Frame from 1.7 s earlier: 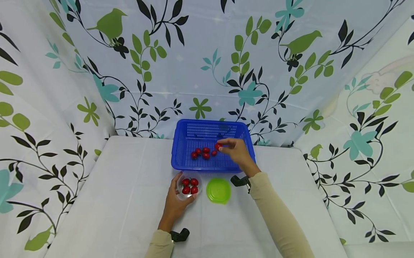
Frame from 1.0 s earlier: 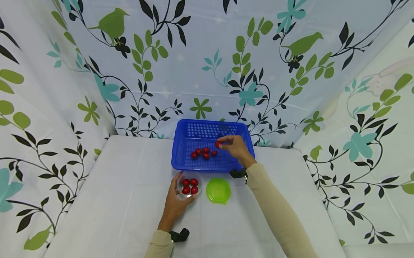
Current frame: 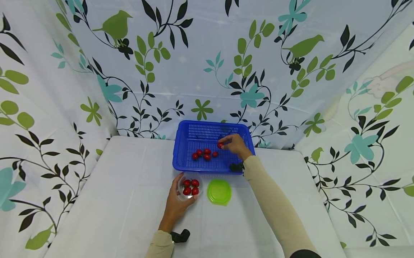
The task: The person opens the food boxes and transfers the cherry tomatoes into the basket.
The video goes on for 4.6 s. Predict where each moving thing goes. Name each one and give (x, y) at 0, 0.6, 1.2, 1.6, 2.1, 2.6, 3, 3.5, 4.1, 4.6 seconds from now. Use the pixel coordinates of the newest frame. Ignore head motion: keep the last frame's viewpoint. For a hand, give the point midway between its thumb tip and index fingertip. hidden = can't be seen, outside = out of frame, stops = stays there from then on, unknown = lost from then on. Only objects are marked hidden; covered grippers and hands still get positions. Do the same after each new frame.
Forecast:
right hand: (218, 145) (218, 148) (218, 150) (217, 150) (217, 151) (216, 152) (217, 150) (216, 142) (213, 143) (210, 153)

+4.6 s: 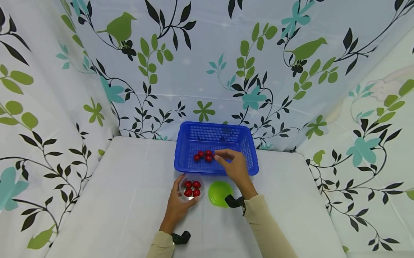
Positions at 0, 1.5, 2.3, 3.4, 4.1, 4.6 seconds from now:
right hand: (212, 155) (196, 179) (188, 181) (182, 184) stops

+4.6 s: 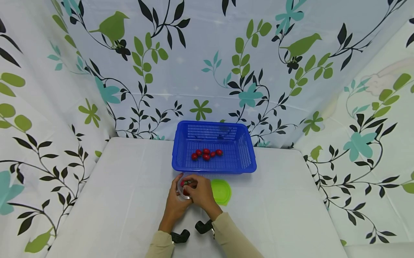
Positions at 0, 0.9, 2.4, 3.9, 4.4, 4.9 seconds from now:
red cherry tomato: (184, 183) (189, 179) (198, 164) (209, 152) (211, 147) (211, 146)
right hand: (181, 183) (187, 178) (195, 163) (207, 152) (209, 147) (210, 145)

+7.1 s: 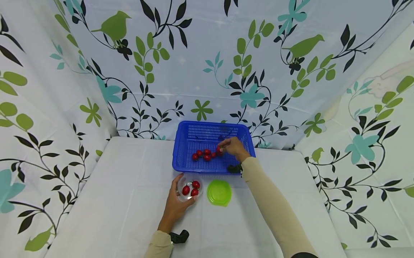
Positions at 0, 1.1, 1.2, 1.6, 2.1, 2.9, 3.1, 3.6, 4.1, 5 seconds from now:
right hand: (216, 148) (216, 151) (216, 150) (217, 153) (217, 153) (216, 142) (213, 143) (207, 151) (201, 165) (193, 179)

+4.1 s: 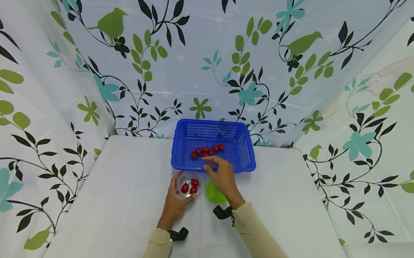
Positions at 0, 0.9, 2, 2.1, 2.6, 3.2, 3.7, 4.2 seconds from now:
right hand: (200, 163) (192, 178) (181, 184) (181, 185) (181, 188) (182, 190) (183, 184) (186, 181)

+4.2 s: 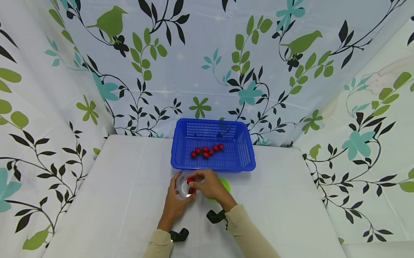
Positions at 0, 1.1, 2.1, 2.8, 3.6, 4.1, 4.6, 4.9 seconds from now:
red cherry tomato: (190, 181) (196, 166) (210, 153) (218, 149) (222, 146) (222, 144) stops
right hand: (186, 181) (193, 165) (208, 152) (215, 147) (221, 145) (220, 142) stops

